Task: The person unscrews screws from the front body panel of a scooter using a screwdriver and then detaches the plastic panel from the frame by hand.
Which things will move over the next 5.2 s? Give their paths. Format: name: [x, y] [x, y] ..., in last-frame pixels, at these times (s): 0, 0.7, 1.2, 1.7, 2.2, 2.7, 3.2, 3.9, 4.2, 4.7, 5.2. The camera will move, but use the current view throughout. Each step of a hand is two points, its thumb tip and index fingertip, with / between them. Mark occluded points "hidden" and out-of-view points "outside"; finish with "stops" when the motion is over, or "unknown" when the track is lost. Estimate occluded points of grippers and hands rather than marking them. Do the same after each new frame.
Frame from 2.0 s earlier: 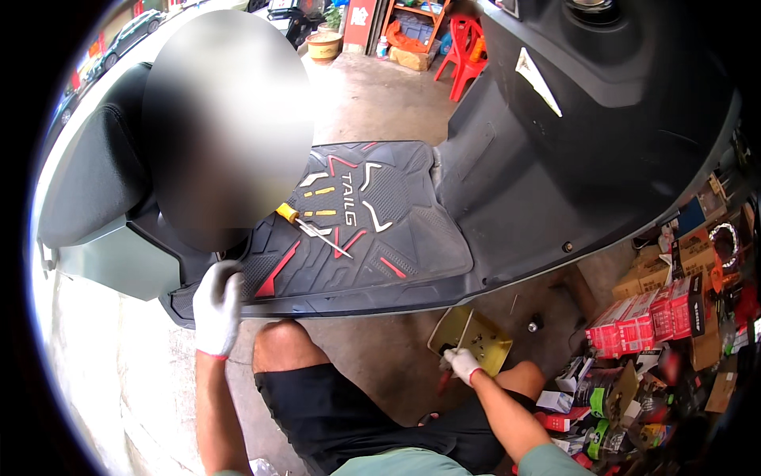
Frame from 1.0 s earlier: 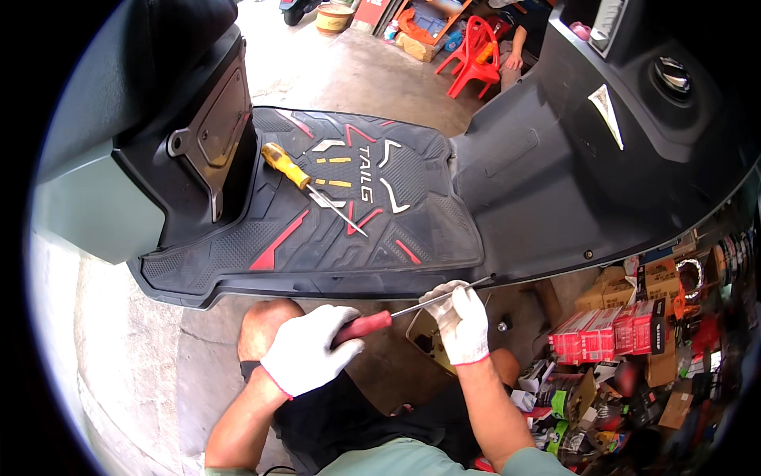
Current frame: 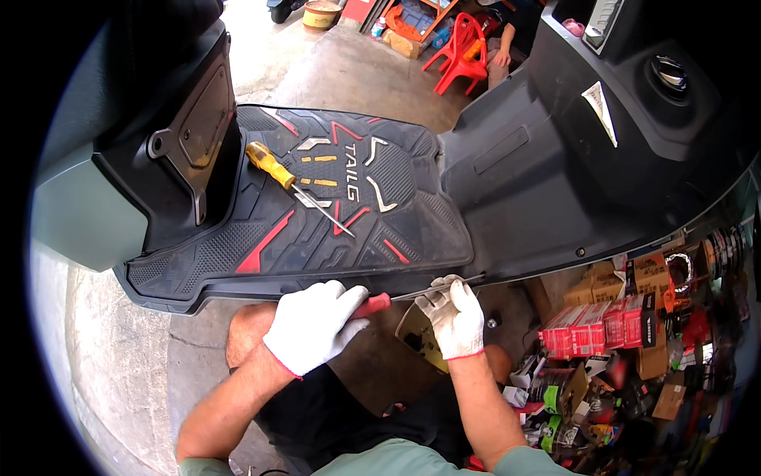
red-handled long screwdriver: [402, 297] [398, 301] [397, 302] [396, 299] [399, 300] [399, 303] [400, 311] [394, 323] [395, 307] stops
left hand: [358, 321]/[361, 292] [337, 322]/[340, 304] [325, 309]/[334, 300] [327, 322]/[325, 293] [330, 323]/[331, 285] [336, 337]/[331, 293] [335, 329]/[339, 298] [466, 277]/[476, 262] [463, 279]/[474, 268] [462, 280]/[473, 270] [459, 275]/[470, 272]
right hand: [458, 283]/[450, 279] [449, 282]/[441, 281] [438, 285]/[430, 283] [440, 281]/[434, 282] [440, 283]/[434, 284] [445, 286]/[436, 285] [441, 288]/[434, 286] [433, 291]/[424, 286] [425, 291]/[418, 284] [427, 285]/[422, 273] [436, 280]/[421, 277]

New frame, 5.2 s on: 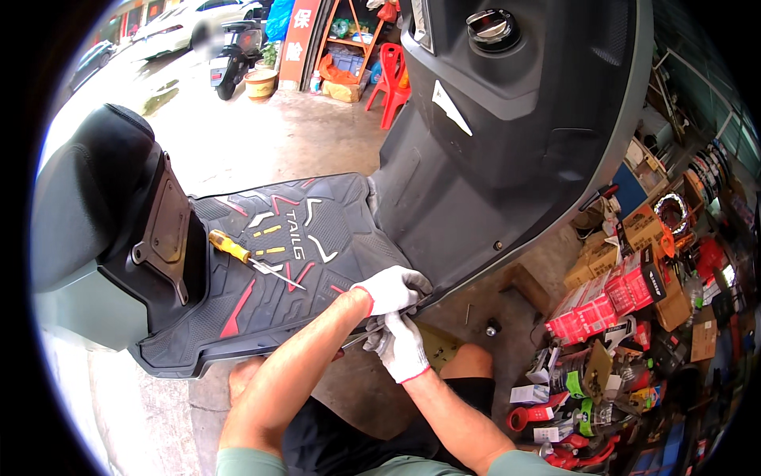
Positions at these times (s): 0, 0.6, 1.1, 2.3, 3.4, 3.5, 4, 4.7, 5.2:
red-handled long screwdriver: [358, 337] hidden hidden [396, 336] [378, 288] [377, 286] [377, 286] [374, 290] [370, 286]
left hand: [413, 298]/[427, 293] [422, 299]/[419, 294] [443, 338]/[440, 338] [327, 393]/[325, 357] [291, 315]/[290, 293] [291, 314]/[290, 293] [277, 319]/[267, 291] [277, 325]/[263, 292] [264, 330]/[253, 290]
right hand: [391, 308]/[378, 310] [376, 320]/[368, 314] [403, 356]/[396, 348] [445, 288]/[431, 299] [450, 257]/[430, 262] [447, 258]/[428, 262] [445, 256]/[425, 261] [447, 257]/[427, 261] [431, 263]/[418, 259]

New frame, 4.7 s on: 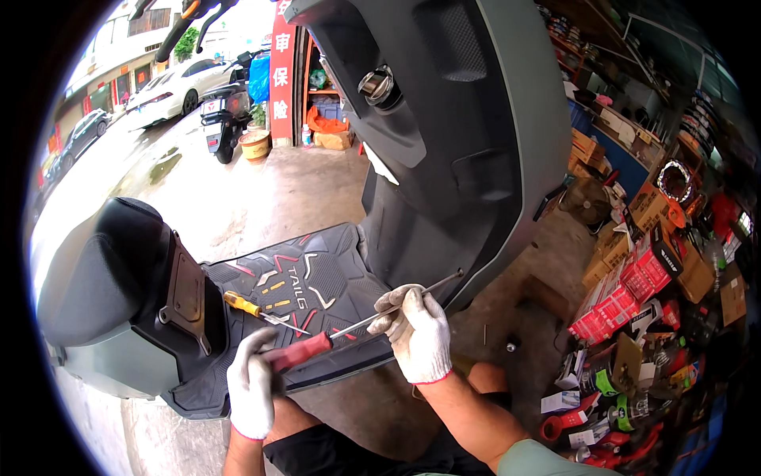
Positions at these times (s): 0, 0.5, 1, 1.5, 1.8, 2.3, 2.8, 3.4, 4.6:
red-handled long screwdriver: [352, 327] [348, 324] [350, 325] [347, 323] [347, 328] [346, 328] [348, 332] [334, 336] [388, 408]
left hand: [276, 362]/[265, 338] [267, 367]/[256, 337] [252, 344]/[265, 331] [268, 367]/[247, 330] [250, 356]/[253, 331] [254, 367]/[245, 334] [270, 368]/[265, 338] [457, 288]/[445, 272] [442, 320]/[434, 311]
right hand: [414, 290]/[396, 296] [401, 297]/[388, 295] [405, 297]/[392, 296] [399, 296]/[390, 295] [392, 299]/[386, 298] [389, 304]/[382, 299] [381, 307]/[375, 303] [401, 304]/[375, 294] [392, 386]/[393, 390]

